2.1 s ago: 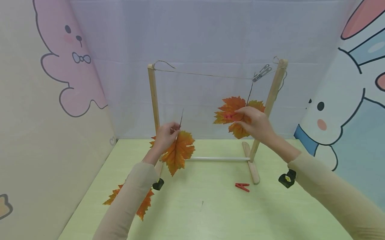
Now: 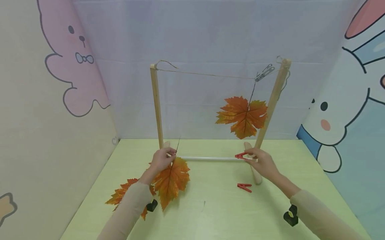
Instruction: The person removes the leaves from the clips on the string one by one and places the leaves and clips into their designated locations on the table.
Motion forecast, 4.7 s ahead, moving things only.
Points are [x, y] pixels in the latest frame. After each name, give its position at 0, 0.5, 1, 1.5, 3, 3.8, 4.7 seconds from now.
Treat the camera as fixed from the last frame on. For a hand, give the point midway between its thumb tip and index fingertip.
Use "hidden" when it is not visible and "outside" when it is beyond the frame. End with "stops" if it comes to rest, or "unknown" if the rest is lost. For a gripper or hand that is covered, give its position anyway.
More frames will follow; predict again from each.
orange maple leaf: [170, 179] [170, 186] [171, 192] [172, 197] [172, 203] stops
red clothespin: [241, 156] [242, 162] [242, 165] [241, 168] [240, 173] stops
left hand: [175, 155] [177, 162] [177, 167] [178, 172] [177, 180] stops
right hand: [244, 157] [244, 163] [244, 167] [243, 169] [241, 174] stops

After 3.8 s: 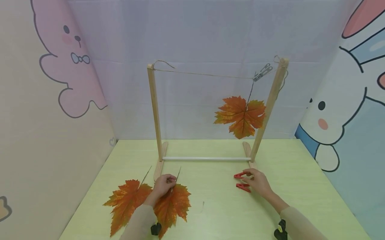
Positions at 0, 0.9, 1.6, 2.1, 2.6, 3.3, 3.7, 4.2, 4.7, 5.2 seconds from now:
left hand: [175, 182] [175, 182] [175, 182] [175, 181] [177, 170] [190, 151] [196, 143] [204, 136] [214, 129] [224, 120]
right hand: [241, 176] [242, 176] [242, 177] [243, 175] [248, 169] [248, 153] [247, 148] [246, 139] [245, 131] [247, 116]

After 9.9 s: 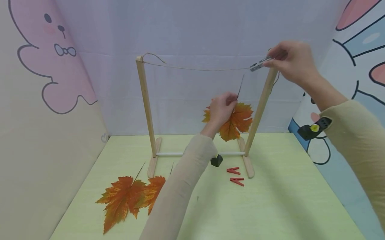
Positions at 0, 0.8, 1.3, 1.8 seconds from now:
orange maple leaf: [231, 119] [220, 123] [212, 128] [206, 135]
gray clothespin: [259, 65] [253, 67] [251, 79] [251, 91]
left hand: [236, 99] [224, 104] [216, 108] [210, 114]
right hand: [266, 59] [258, 63] [253, 75] [253, 88]

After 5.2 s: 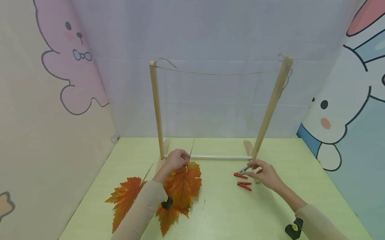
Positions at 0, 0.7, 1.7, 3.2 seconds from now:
orange maple leaf: [183, 183] [190, 194] [191, 201] [189, 203]
gray clothespin: [245, 171] [245, 180] [245, 190] [243, 194]
left hand: [189, 160] [191, 169] [190, 178] [190, 179]
right hand: [247, 170] [247, 179] [246, 188] [246, 194]

